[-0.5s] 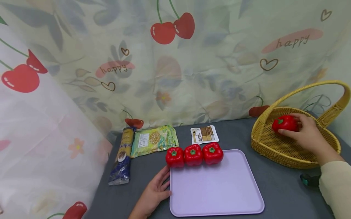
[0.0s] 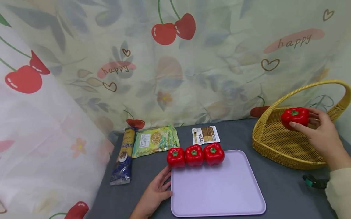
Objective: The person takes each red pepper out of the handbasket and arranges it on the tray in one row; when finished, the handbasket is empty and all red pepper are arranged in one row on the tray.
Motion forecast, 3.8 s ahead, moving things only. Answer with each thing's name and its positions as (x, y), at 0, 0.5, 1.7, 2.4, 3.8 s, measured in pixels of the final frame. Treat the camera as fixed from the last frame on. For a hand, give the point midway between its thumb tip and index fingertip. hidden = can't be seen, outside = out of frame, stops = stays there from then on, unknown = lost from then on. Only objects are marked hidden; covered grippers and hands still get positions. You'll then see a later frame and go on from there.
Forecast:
red bell pepper: (295, 118) (296, 123) (283, 130) (258, 136) hidden
right hand: (294, 114) (296, 118) (284, 128) (260, 136) unknown

